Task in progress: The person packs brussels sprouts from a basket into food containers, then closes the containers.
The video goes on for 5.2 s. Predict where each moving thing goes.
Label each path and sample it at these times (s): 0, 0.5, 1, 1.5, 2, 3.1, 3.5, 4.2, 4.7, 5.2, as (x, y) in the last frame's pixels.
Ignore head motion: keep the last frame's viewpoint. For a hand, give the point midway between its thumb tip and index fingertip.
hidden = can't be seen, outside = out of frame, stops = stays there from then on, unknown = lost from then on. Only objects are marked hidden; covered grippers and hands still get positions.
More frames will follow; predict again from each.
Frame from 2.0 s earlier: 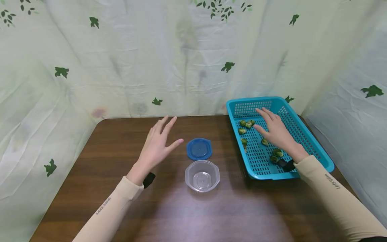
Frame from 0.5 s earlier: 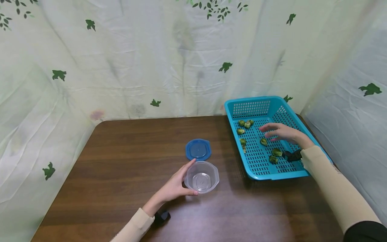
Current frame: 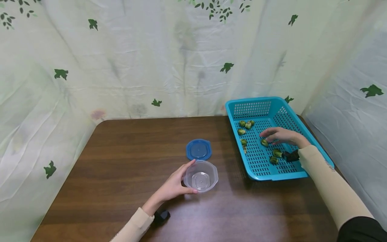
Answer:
small brussels sprout: (265, 143) (265, 143) (263, 138) (259, 135) (251, 136) (222, 155) (212, 164) (202, 176) (194, 183) (194, 183)
right hand: (257, 137) (257, 141) (255, 137) (252, 132) (243, 135) (213, 153) (204, 163) (194, 176) (194, 177) (201, 167)

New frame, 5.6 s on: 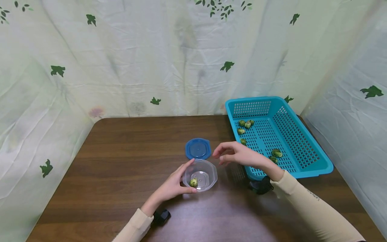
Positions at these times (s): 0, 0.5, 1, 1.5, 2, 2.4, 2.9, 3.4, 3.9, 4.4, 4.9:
oblong brussels sprout: (277, 153) (277, 153) (277, 153) (277, 153) (277, 153) (277, 153) (277, 153) (276, 154) (274, 151) (268, 145) (260, 142)
right hand: (211, 157) (230, 145) (246, 139) (256, 135) (264, 135) (267, 140) (267, 148) (268, 153) (265, 148) (260, 141) (253, 140)

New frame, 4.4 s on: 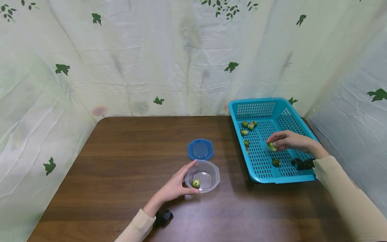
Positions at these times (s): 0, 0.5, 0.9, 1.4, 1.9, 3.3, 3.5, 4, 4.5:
oblong brussels sprout: (272, 147) (264, 144) (259, 144) (246, 149) (234, 154) (207, 177) (209, 183) stops
right hand: (264, 143) (257, 142) (251, 141) (239, 145) (226, 151) (198, 175) (199, 176) (206, 167) (225, 153)

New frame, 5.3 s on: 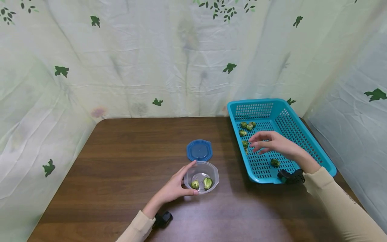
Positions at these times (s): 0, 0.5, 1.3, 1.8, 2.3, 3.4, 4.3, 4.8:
dark green brussels sprout: (275, 163) (275, 163) (275, 163) (275, 163) (275, 162) (270, 156) (260, 147) (249, 148)
right hand: (246, 145) (254, 141) (263, 144) (265, 154) (266, 159) (261, 153) (251, 144) (243, 145)

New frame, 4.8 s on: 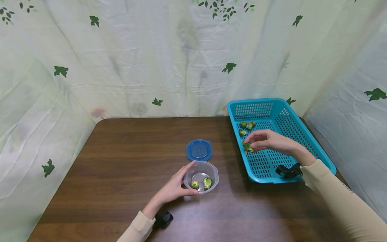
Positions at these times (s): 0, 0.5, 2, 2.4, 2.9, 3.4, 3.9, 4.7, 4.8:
dark green brussels sprout: (249, 148) (236, 151) (205, 176) (203, 182) (202, 188) stops
right hand: (242, 144) (229, 148) (198, 175) (197, 179) (201, 174) (212, 159) (229, 148) (245, 140) (245, 140)

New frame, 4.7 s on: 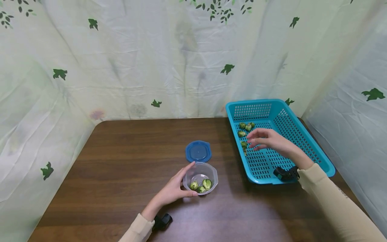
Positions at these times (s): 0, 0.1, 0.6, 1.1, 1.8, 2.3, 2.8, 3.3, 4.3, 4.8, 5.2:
green brussels sprout: (244, 145) (244, 145) (244, 145) (244, 145) (245, 147) (245, 148) (245, 148) (246, 144) (244, 142) (239, 144) (230, 149)
right hand: (243, 141) (244, 141) (244, 140) (241, 145) (238, 150) (239, 149) (239, 146) (241, 142) (238, 139) (232, 142) (223, 147)

